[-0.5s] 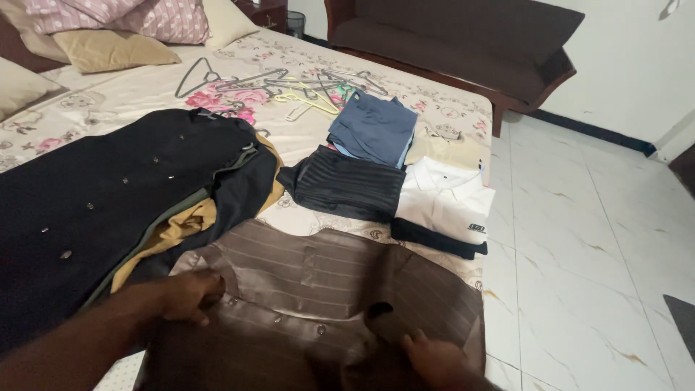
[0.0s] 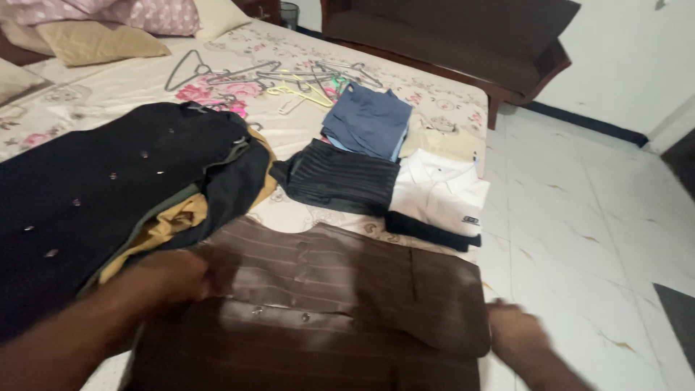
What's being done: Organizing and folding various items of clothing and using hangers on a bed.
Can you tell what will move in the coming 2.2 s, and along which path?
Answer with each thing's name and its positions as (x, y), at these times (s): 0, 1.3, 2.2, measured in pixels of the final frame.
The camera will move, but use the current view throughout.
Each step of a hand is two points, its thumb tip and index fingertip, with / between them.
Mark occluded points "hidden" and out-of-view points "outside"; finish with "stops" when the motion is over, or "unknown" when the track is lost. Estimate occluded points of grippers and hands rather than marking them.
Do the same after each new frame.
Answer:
brown pinstriped waistcoat: (315, 312) (322, 292) (325, 306)
left hand: (205, 302)/(217, 270) (248, 274)/(211, 248) (218, 252)/(214, 246)
right hand: (499, 330)/(493, 324) (403, 290)/(405, 287) (452, 306)/(447, 314)

